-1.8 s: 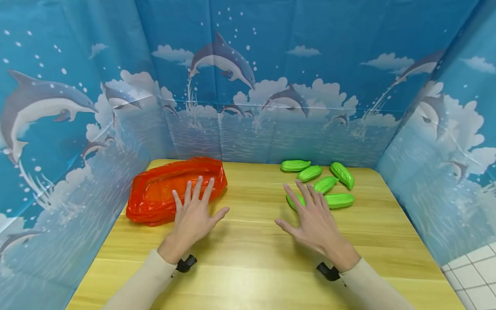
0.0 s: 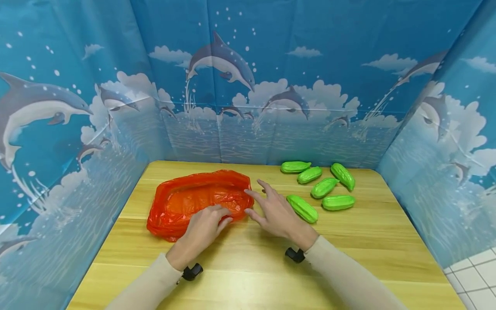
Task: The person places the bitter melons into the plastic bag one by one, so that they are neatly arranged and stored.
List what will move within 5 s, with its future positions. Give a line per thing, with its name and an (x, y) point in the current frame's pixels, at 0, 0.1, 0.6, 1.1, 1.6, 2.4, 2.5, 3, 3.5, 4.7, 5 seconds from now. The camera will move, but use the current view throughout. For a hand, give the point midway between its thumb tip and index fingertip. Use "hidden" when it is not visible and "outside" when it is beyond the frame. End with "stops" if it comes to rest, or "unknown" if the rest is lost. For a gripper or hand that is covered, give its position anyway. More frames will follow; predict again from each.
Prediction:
red plastic bag: (199, 203) (202, 205) (214, 210) (228, 212) (242, 216) (244, 219) (243, 218) (246, 219) (247, 219) (251, 220) (254, 220)
green bitter melon: (302, 208) (302, 208) (302, 208) (302, 208) (302, 208) (302, 208) (302, 208) (302, 208) (305, 207) (310, 187) (308, 180)
left hand: (239, 218) (242, 220) (252, 226) (251, 226) (219, 205) (212, 209) (211, 209) (210, 209) (210, 210) (216, 210) (218, 209)
right hand: (253, 201) (254, 202) (270, 202) (283, 207) (295, 210) (292, 213) (294, 211) (313, 200) (311, 207) (319, 188) (316, 181)

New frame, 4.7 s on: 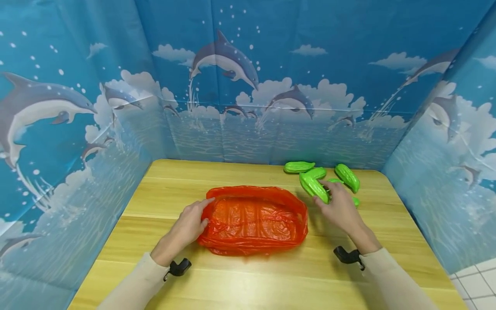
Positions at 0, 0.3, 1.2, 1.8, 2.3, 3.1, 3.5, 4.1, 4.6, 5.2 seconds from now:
green bitter melon: (314, 188) (312, 180) (279, 189) (260, 199) (248, 207) (232, 216) (228, 218) stops
right hand: (323, 189) (320, 182) (283, 181) (264, 191) (251, 198) (238, 207) (238, 209) (242, 208) (249, 203) (264, 194)

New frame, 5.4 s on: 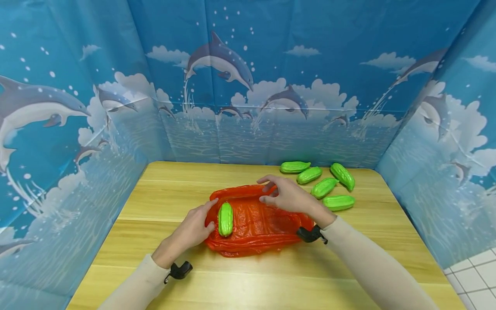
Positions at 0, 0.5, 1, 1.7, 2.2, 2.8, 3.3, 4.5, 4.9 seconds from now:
right hand: (266, 191) (280, 183) (299, 176) (325, 175) (332, 181) (330, 183) (326, 185) (326, 181) (326, 178)

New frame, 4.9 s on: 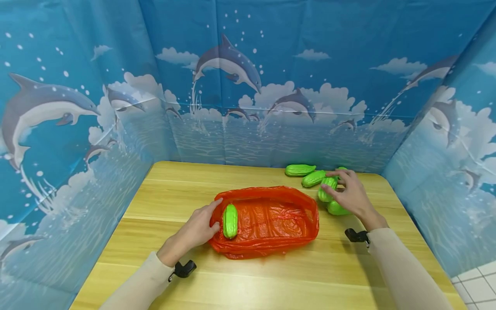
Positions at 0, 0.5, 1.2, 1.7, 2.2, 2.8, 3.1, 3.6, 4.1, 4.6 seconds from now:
green bitter melon: (327, 189) (326, 188) (319, 180) (309, 180) (298, 186) (286, 192) (281, 194) (278, 197) (274, 198) (270, 201)
right hand: (332, 181) (331, 180) (325, 170) (315, 171) (302, 178) (287, 183) (281, 184) (276, 187) (274, 189) (271, 190)

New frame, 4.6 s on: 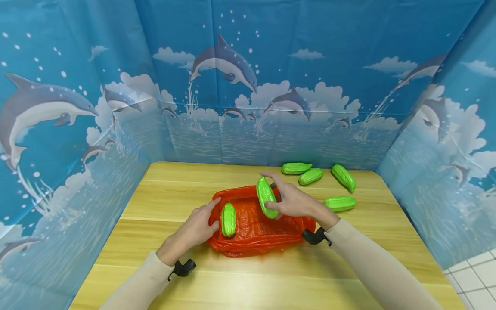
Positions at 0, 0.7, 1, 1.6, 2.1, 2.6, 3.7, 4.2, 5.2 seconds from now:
green bitter melon: (267, 199) (259, 205) (256, 206) (251, 211) (250, 213) (248, 218) stops
right hand: (269, 189) (258, 195) (256, 198) (252, 201) (251, 204) (252, 207) (257, 205) (263, 198) (276, 191)

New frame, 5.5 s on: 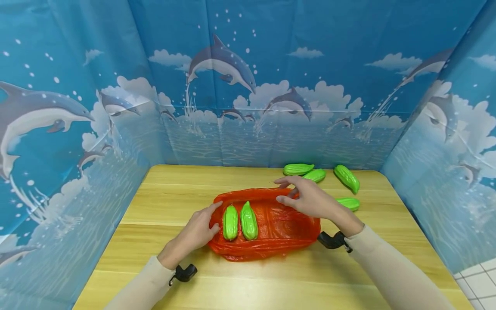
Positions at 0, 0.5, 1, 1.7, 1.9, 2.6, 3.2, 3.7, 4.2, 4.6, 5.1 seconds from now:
green bitter melon: (344, 205) (344, 205) (344, 205) (344, 205) (344, 205) (340, 203) (336, 208) (333, 205) (332, 204) (331, 202) (331, 196)
right hand: (283, 191) (296, 185) (311, 182) (331, 188) (337, 192) (348, 198) (340, 200) (338, 194) (338, 194) (337, 191) (335, 186)

